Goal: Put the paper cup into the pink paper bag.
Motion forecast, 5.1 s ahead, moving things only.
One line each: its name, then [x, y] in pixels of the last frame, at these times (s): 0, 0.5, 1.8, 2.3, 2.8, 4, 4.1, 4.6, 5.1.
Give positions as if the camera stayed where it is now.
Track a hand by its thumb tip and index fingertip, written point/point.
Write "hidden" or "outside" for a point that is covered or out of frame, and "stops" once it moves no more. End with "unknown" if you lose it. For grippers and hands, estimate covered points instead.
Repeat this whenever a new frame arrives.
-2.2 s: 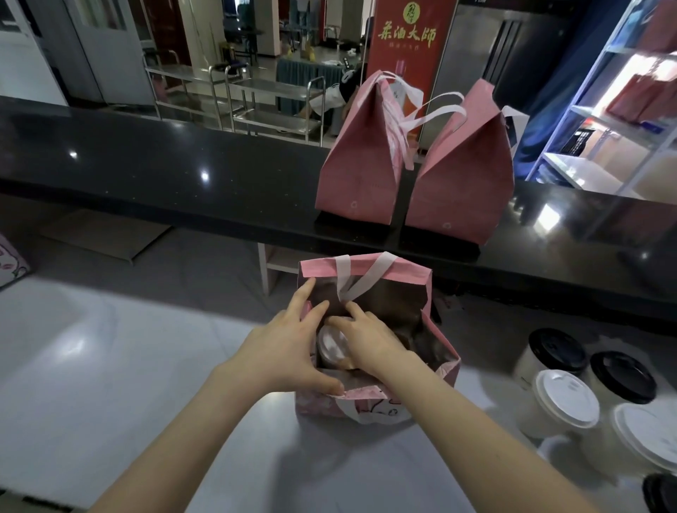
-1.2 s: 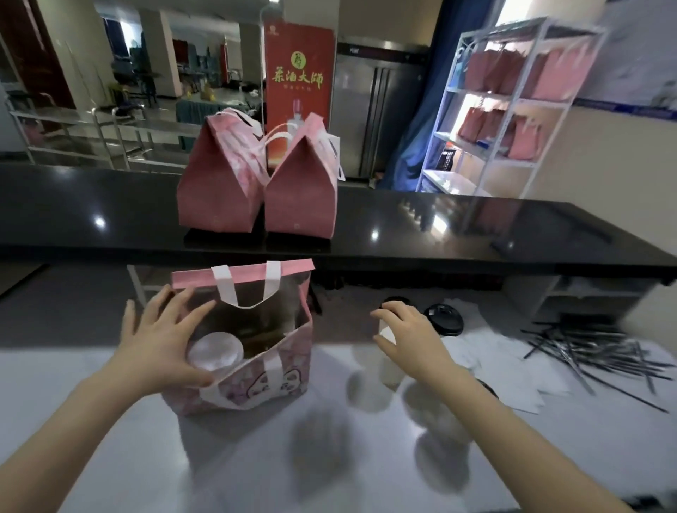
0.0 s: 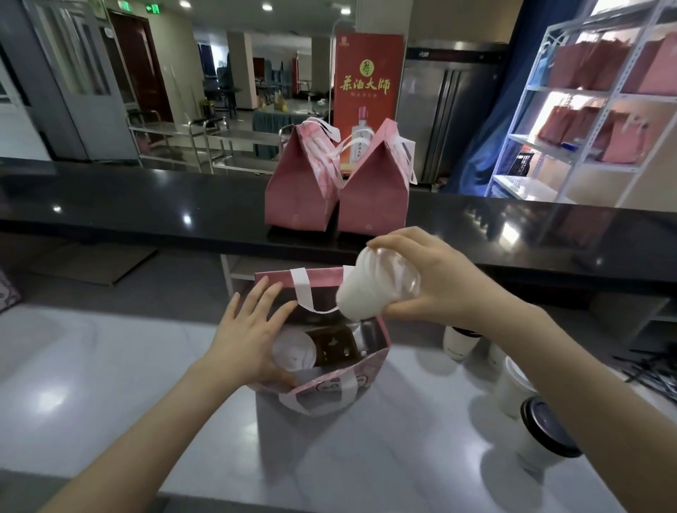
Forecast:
pink paper bag with cat print: [320, 344] [328, 340] [321, 346] [333, 345] [333, 347] [333, 348] [334, 348] [331, 345] [336, 350]
paper cup with white lid: [377, 283] [331, 333] [330, 347] [336, 354] [333, 345] [337, 350] [337, 350] [340, 348] [368, 342]
left hand: [306, 377]/[296, 292] [301, 388]/[288, 295] [293, 385]/[294, 289] [297, 385]/[300, 293] [288, 383]/[289, 294] [294, 376]/[289, 291] [294, 376]/[291, 290] [304, 366]/[294, 281] [327, 374]/[322, 355]
right hand: [381, 315]/[367, 246] [344, 343]/[322, 310] [347, 384]/[321, 334] [349, 367]/[334, 324] [344, 354]/[332, 313] [348, 350]/[332, 317] [348, 350]/[331, 317] [335, 352]/[335, 317] [416, 354]/[411, 353]

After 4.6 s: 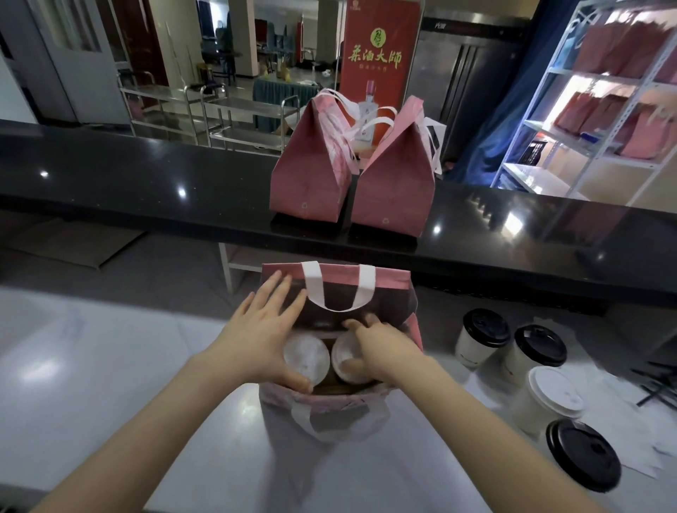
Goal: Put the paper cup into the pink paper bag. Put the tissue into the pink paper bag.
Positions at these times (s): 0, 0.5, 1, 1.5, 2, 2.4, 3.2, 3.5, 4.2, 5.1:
pink paper bag with cat print: [336, 345] [342, 352] [362, 362] [329, 362] [329, 362] [329, 362] [329, 362] [329, 362] [358, 363] [352, 363]
paper cup with white lid: [351, 358] [386, 358] hidden hidden hidden hidden hidden hidden hidden hidden
white tissue: [624, 428] [624, 428] [624, 428] [624, 428] [624, 428] [606, 430] [649, 412] [659, 372] [429, 305] [416, 354]
left hand: [314, 384]/[304, 283] [342, 398]/[335, 373] [399, 378]/[399, 376] [563, 364]/[559, 356] [640, 406]/[626, 385] [599, 417]/[588, 387] [632, 400]/[641, 398] [634, 355]/[639, 352] [402, 379]/[352, 306] [405, 335]/[390, 311]
right hand: [346, 363]/[346, 321] [441, 375]/[435, 373] [474, 334]/[466, 323] [591, 365]/[582, 352] [676, 424]/[660, 396] [624, 422]/[610, 398] [666, 412]/[658, 405] [662, 362]/[665, 358] [445, 280]/[442, 278] [460, 317]/[449, 313]

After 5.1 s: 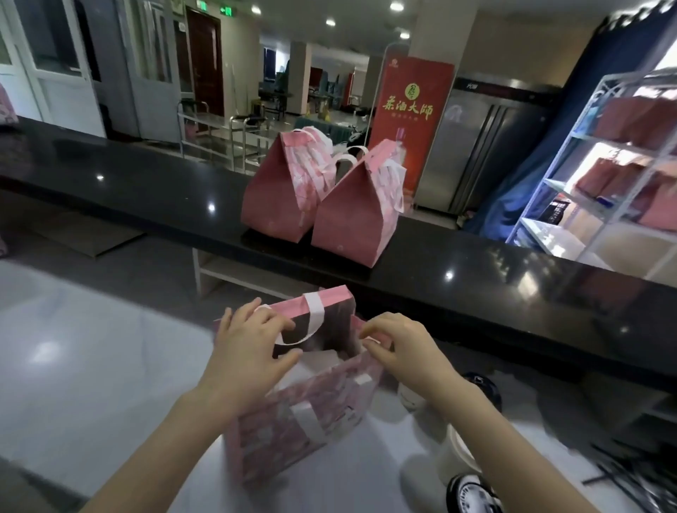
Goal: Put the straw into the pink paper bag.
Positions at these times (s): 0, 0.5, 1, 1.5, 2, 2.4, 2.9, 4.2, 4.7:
pink paper bag with cat print: [301, 386] [280, 381] [280, 381] [280, 381] [280, 381] [280, 381] [280, 381] [290, 385] [300, 380]
black wrapped straws: hidden hidden outside [658, 495] [652, 481] [559, 425] [387, 355] [309, 369] hidden
left hand: [302, 348]/[297, 324] [557, 399]/[557, 398] [658, 506]/[657, 495] [652, 500]/[649, 488] [665, 464]/[639, 410] [554, 415]/[556, 398] [356, 341]/[368, 333] [290, 404]/[269, 317] [252, 342]/[259, 307]
right hand: [365, 342]/[357, 337] [602, 437]/[587, 435] outside outside outside [591, 460]/[592, 452] [406, 379]/[393, 353] [318, 347]/[299, 325] [312, 305]/[299, 272]

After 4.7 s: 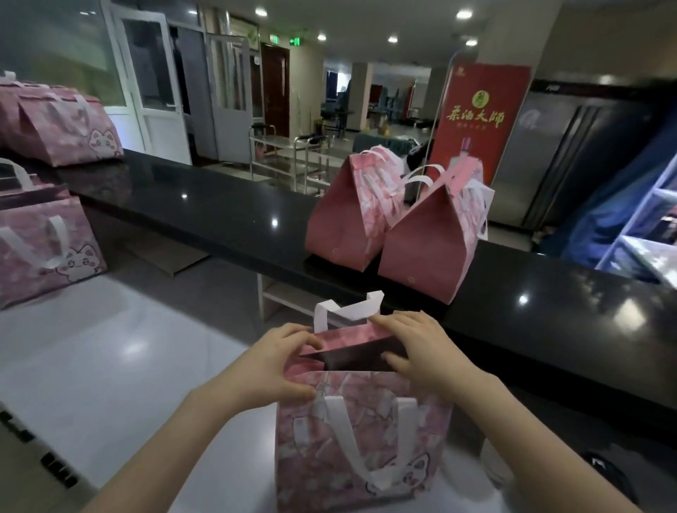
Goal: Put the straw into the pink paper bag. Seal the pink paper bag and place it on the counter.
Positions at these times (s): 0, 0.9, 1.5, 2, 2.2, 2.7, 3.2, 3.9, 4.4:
pink paper bag with cat print: [360, 418] [353, 423] [351, 427] [349, 429] [349, 428] [349, 429] [347, 429] [277, 410] [275, 418]
left hand: [317, 393]/[325, 350] [319, 363]/[321, 352] [301, 358]/[320, 359] [310, 359]/[307, 353] [312, 362]/[327, 344] [353, 373]/[354, 358] [357, 368]/[355, 362] [291, 349]/[279, 355] [247, 508]/[225, 436]
right hand: [384, 350]/[369, 311] [395, 407]/[391, 364] [425, 407]/[423, 398] [432, 396]/[428, 389] [427, 393]/[416, 374] [378, 387]/[379, 368] [365, 377]/[364, 370] [320, 401]/[330, 367] outside/[308, 431]

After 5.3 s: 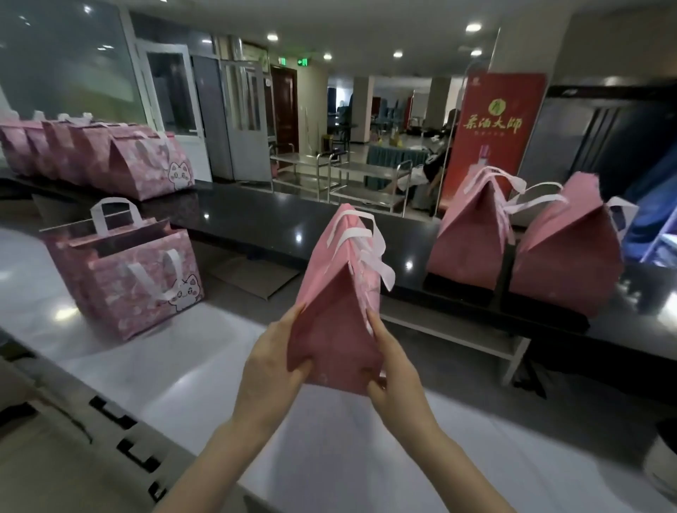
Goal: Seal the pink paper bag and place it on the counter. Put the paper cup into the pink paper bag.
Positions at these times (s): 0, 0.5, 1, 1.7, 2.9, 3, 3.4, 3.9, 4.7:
pink paper bag with cat print: [338, 307] [374, 233] [387, 225] [390, 215] stops
pink paper bag with cat print: [143, 283] [143, 283] [143, 283] [143, 283] [134, 279] [135, 279] [164, 289] [323, 356] [541, 410]
left hand: [311, 361]/[301, 301] [356, 268]/[347, 218] [367, 249]/[363, 209] [343, 243]/[346, 221] [105, 276]/[95, 247] [106, 278]/[100, 253] [124, 290]/[118, 272] [283, 371]/[287, 330] [517, 396]/[521, 358]
right hand: [373, 380]/[366, 311] [398, 279]/[401, 224] [404, 256]/[410, 213] [385, 246]/[390, 220] [143, 258]/[129, 234] [145, 256]/[134, 239] [178, 274]/[173, 267] [354, 381]/[344, 364] [615, 429]/[604, 403]

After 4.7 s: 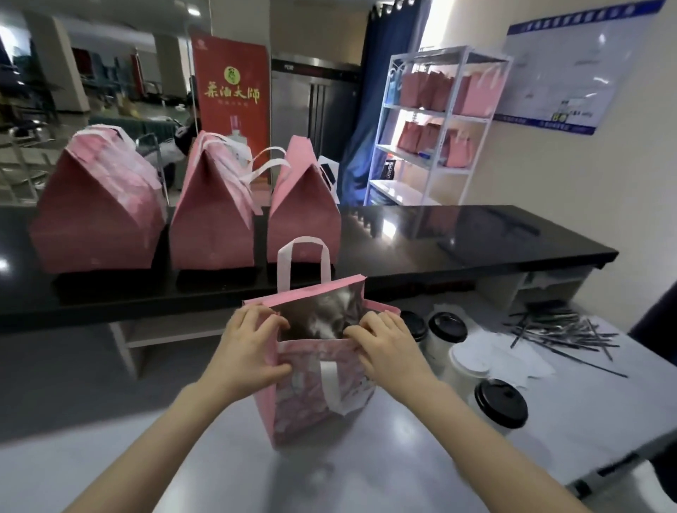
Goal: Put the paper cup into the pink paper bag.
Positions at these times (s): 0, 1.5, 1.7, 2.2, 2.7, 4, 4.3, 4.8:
pink paper bag with cat print: [317, 360] [336, 365] [332, 369] [348, 375] [348, 371] [342, 375] stops
paper cup with black lid: [413, 330] [444, 295] [391, 336] [317, 388] [315, 397] [345, 401] stops
paper cup with black lid: [496, 409] [496, 409] [496, 409] [496, 409] [496, 409] [496, 409] [500, 413] [491, 361]
left hand: [291, 367]/[286, 327] [354, 396]/[323, 338] [359, 407]/[314, 337] [356, 425]/[320, 349] [355, 433]/[310, 332] [368, 405]/[346, 321] [378, 415]/[349, 323] [379, 416]/[333, 330]
right hand: [361, 352]/[351, 335] [466, 327]/[449, 266] [412, 371]/[385, 303] [334, 411]/[304, 359] [328, 417]/[301, 373] [485, 384]/[479, 358] [493, 421]/[484, 378] [489, 392]/[474, 325]

